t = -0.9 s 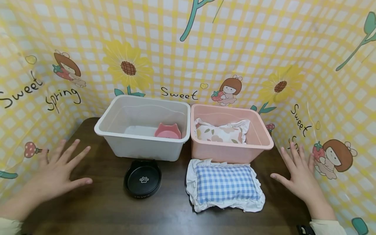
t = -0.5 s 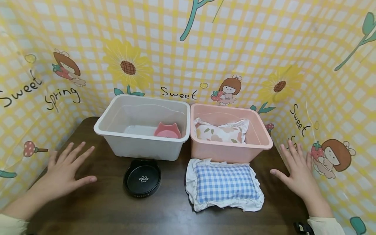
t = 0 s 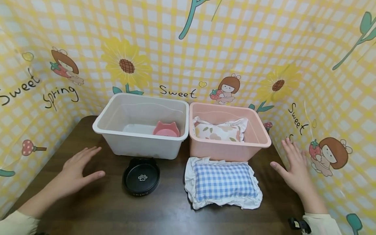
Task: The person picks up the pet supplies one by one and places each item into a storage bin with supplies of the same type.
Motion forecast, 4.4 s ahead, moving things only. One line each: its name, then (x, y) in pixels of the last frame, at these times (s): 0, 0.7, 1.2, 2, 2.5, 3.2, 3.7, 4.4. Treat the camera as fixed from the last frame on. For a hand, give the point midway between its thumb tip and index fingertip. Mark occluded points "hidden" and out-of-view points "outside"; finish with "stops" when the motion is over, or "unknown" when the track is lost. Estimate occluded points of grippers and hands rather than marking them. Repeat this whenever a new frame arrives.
black paw-print pet bowl: (142, 177) (142, 177) (142, 177) (142, 177) (141, 177) (140, 177) (135, 176) (129, 165)
left hand: (98, 159) (114, 159) (123, 159) (130, 159) (130, 160) (131, 159) (129, 158) (123, 145)
right hand: (268, 151) (268, 145) (264, 141) (258, 140) stops

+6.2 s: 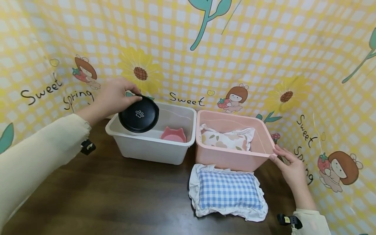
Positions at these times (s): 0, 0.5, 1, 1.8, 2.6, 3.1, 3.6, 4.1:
black paw-print pet bowl: (139, 114) (140, 118) (141, 125) (142, 131) (143, 131) (147, 133) stops
left hand: (136, 98) (137, 103) (139, 113) (141, 121) (141, 122) (141, 118) (144, 113) (144, 110)

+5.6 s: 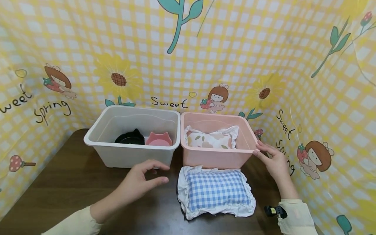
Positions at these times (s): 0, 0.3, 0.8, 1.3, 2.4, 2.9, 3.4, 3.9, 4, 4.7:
blue gingham ruffled pillow: (216, 191) (216, 191) (216, 191) (217, 191) (219, 193) (213, 193) (208, 191) (206, 188) (205, 185) (207, 163)
left hand: (163, 173) (172, 185) (181, 192) (187, 196) (188, 192) (182, 192) (174, 189) (169, 185) (168, 182) (164, 159)

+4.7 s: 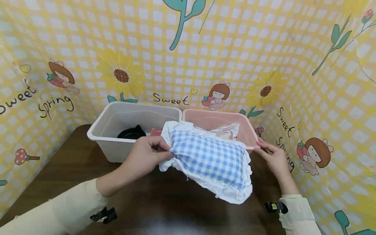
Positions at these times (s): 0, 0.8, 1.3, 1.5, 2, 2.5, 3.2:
blue gingham ruffled pillow: (208, 159) (215, 124) (216, 118) (217, 118) (220, 122) (222, 128) (220, 132)
left hand: (166, 154) (178, 121) (186, 115) (189, 114) (196, 118) (200, 124) (197, 133)

